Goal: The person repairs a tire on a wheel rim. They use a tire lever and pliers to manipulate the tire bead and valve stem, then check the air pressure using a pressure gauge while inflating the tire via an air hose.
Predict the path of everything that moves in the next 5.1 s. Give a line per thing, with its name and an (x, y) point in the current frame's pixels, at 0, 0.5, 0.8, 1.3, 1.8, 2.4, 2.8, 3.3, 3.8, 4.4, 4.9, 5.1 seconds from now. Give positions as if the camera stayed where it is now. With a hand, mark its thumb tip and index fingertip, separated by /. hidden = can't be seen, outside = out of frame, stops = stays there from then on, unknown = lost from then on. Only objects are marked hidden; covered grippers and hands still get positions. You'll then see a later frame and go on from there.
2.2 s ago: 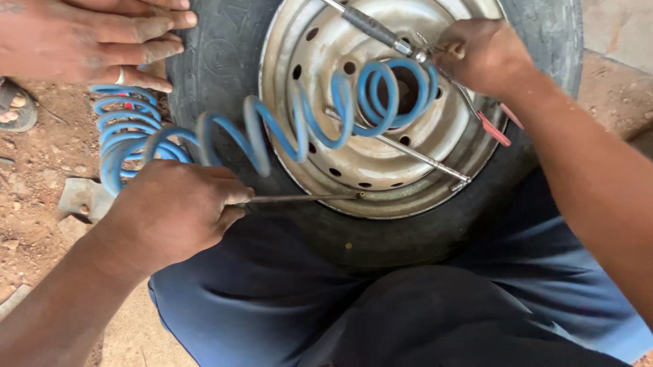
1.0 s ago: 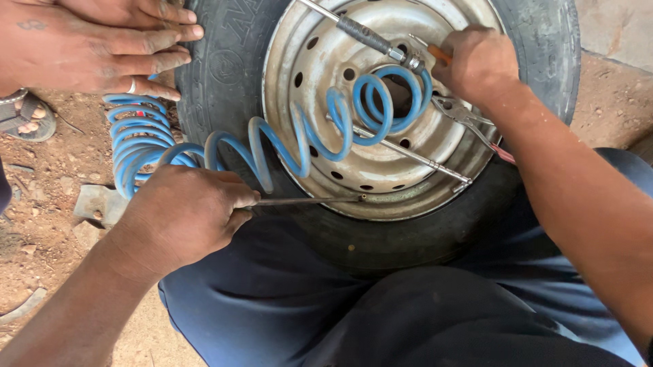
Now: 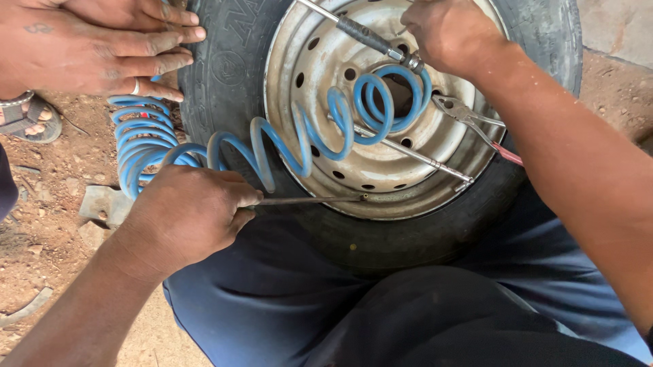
long green-handled screwdriver (tire lever): (291, 201) (292, 203) (299, 202) (300, 205) (301, 206) (300, 207) (300, 206) (304, 204) (298, 205) stops
small orange-handled valve tool: (438, 23) (445, 39) (422, 102) (386, 198) (376, 201) (371, 205) hidden hidden hidden hidden hidden hidden
left hand: (250, 220)/(258, 202) (250, 222)/(258, 204) (258, 218)/(263, 202) (257, 222)/(261, 206) (262, 222)/(267, 204) (259, 225)/(264, 206) (261, 224)/(266, 205) stops
right hand: (420, 39)/(415, 29) (460, 38)/(454, 33) (432, 169)/(426, 164) (396, 199)/(386, 193) (386, 202)/(378, 195) (374, 205)/(374, 191) (374, 209)/(379, 194) (389, 204)/(372, 191) (376, 202)/(363, 187) (375, 202)/(371, 186) (374, 207)/(370, 190) (380, 208)/(364, 194)

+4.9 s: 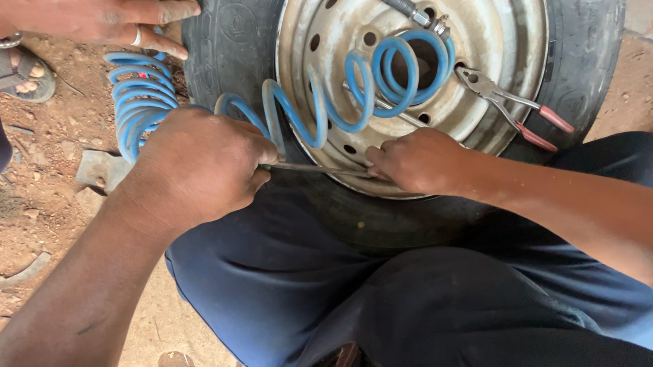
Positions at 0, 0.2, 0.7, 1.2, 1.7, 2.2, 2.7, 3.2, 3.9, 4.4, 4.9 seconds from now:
long green-handled screwdriver (tire lever): (301, 167) (301, 167) (303, 168) (303, 167) (301, 166) (300, 166) (298, 165) (299, 164) (293, 154) (299, 158) (304, 157)
red-handled pliers: (496, 95) (496, 95) (496, 95) (496, 95) (496, 95) (496, 95) (496, 95) (496, 95) (496, 95) (496, 95) (520, 92)
blue coiled air hose with inflator chuck: (319, 108) (319, 108) (319, 108) (319, 108) (319, 108) (319, 108) (319, 108) (315, 100) (363, 87) (295, 75) (295, 75)
left hand: (259, 182)/(269, 161) (261, 180)/(271, 159) (261, 180)/(268, 161) (261, 180)/(268, 159) (258, 178)/(266, 157) (258, 180)/(266, 158) (252, 178)/(263, 157) (250, 178)/(263, 157) (251, 167)/(258, 149) (256, 168)/(265, 150) (264, 163)/(269, 146)
right hand: (380, 179)/(378, 160) (387, 181)/(371, 164) (382, 180)/(375, 160) (391, 178)/(376, 163) (390, 182)/(378, 167) (389, 174)/(379, 158) (471, 68)/(456, 57) (406, 3)/outside (537, 113)/(511, 66) outside (543, 139)/(545, 103)

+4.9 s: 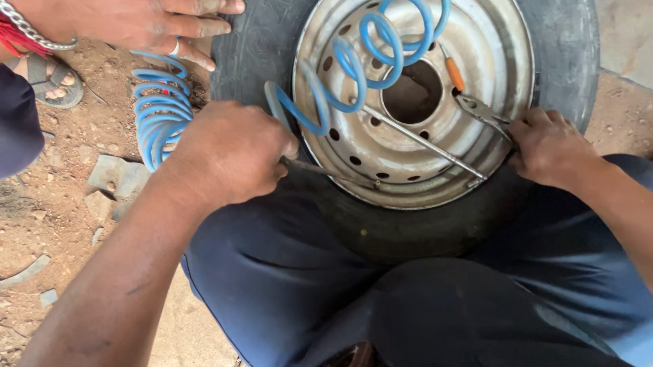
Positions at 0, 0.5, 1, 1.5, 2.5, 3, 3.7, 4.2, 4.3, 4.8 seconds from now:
long green-handled screwdriver (tire lever): (312, 168) (319, 171) (321, 171) (321, 169) (320, 170) (313, 175) (317, 167) (317, 169) (317, 169) (312, 182)
red-handled pliers: (495, 120) (429, 198) (416, 196) (422, 187) (417, 191) (519, 105) (416, 198) (409, 194) (408, 195) (409, 186)
left hand: (278, 173)/(282, 159) (282, 172)/(289, 154) (282, 167)/(287, 159) (282, 171)/(293, 159) (315, 156)/(286, 152) (308, 155)/(278, 154) (312, 144)/(287, 145) (318, 148)/(291, 149) (319, 148)/(292, 150) (284, 188)/(287, 177)
right hand: (518, 162)/(517, 132) (468, 218)/(450, 197) (445, 217)/(438, 201) (468, 207)/(458, 196) (459, 213)/(438, 194) (547, 156)/(537, 123) (458, 233)/(437, 205) (447, 223)/(432, 201) (446, 222)/(432, 201) (458, 205)/(450, 196)

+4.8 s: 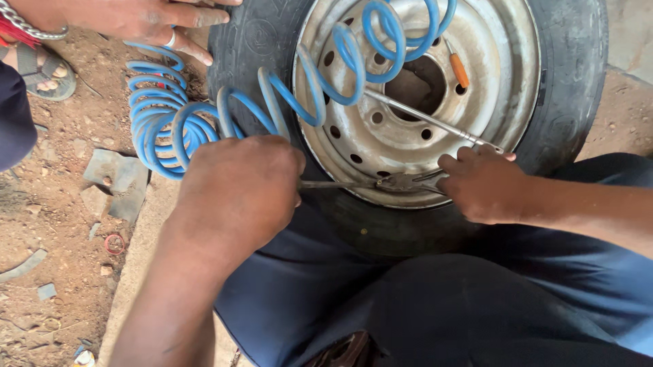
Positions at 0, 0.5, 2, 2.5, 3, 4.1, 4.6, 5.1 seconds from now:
long green-handled screwdriver (tire lever): (316, 185) (331, 187) (318, 162) (319, 159) (320, 152) (327, 176) (309, 199) (315, 182)
red-handled pliers: (416, 182) (426, 186) (537, 85) (517, 68) stops
blue coiled air hose with inflator chuck: (312, 87) (312, 87) (312, 87) (312, 87) (311, 49) (308, 174) (194, 144) (191, 143)
left hand: (286, 192)/(288, 179) (296, 180)/(295, 185) (315, 137)/(288, 131) (316, 132)/(288, 126) (308, 121)/(284, 111) (301, 97)/(305, 96) (319, 81)/(329, 87) (306, 84)/(311, 91)
right hand: (465, 199)/(457, 189) (475, 198)/(461, 187) (566, 145)/(560, 105) unknown

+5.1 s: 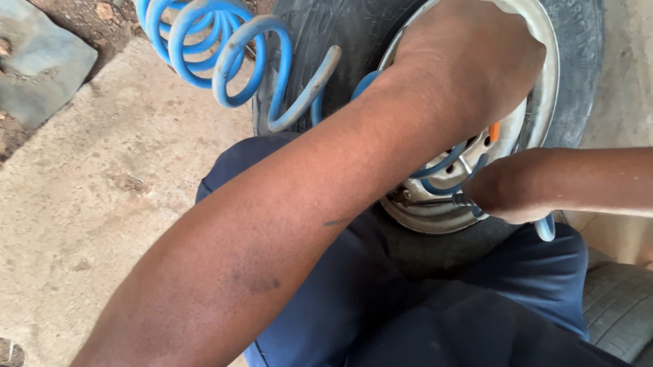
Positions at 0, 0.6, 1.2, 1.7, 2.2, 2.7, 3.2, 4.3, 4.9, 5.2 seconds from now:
long green-handled screwdriver (tire lever): (425, 171) (438, 154) (492, 131) (499, 160) (434, 198) (444, 195) (397, 139) (394, 162) (407, 156) (410, 132)
red-handled pliers: (543, 130) (543, 130) (550, 132) outside (447, 229) (402, 230) (405, 194) (421, 177) (421, 197) (415, 195)
blue coiled air hose with inflator chuck: (318, 80) (362, 80) outside stops
left hand: (487, 76)/(481, 84) (510, 51)/(502, 56) (498, 104)/(497, 66) (513, 120)/(510, 84) (423, 194)/(414, 163) (441, 198)/(431, 202) (372, 190)/(368, 193) (351, 185)/(366, 193) (368, 179)/(377, 187) (419, 114)/(411, 124)
right hand: (517, 197)/(508, 176) (569, 126)/(571, 114) (538, 150)/(547, 170) outside (488, 273)/(466, 240) (412, 275)/(404, 224) (434, 235)/(428, 212) (461, 199)/(456, 192) (458, 220)/(452, 208) (459, 231)/(451, 212)

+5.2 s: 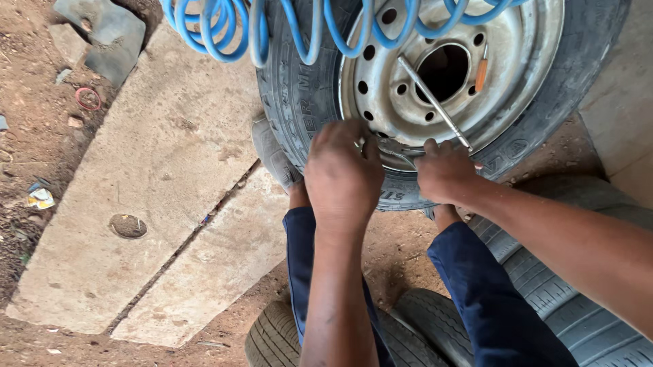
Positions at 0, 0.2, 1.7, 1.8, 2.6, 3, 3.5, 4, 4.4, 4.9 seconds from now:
long green-handled screwdriver (tire lever): (360, 145) (369, 131) (332, 108) (332, 111) (334, 109) (330, 106) (328, 107) (334, 111) (353, 128) (336, 105)
red-handled pliers: (404, 152) (400, 151) (432, 161) (468, 152) (414, 168) (408, 153) (403, 150) (407, 150) (408, 152) (409, 155)
left hand: (366, 133)/(362, 138) (363, 106)/(356, 140) (263, 20)/(283, 50) (263, 19)/(284, 50) (264, 16)/(281, 53) (262, 12)/(281, 46) (261, 6)/(281, 43) (282, 4)/(297, 48) outside/(331, 47) outside/(295, 30)
right hand: (431, 187)/(430, 169) (427, 186)/(428, 169) (459, 193)/(445, 162) (485, 194)/(479, 155) (444, 204)/(437, 181) (429, 173)/(431, 155) (425, 174)/(430, 156) (439, 174)/(442, 164) (438, 179)/(442, 170) (436, 182)/(437, 172)

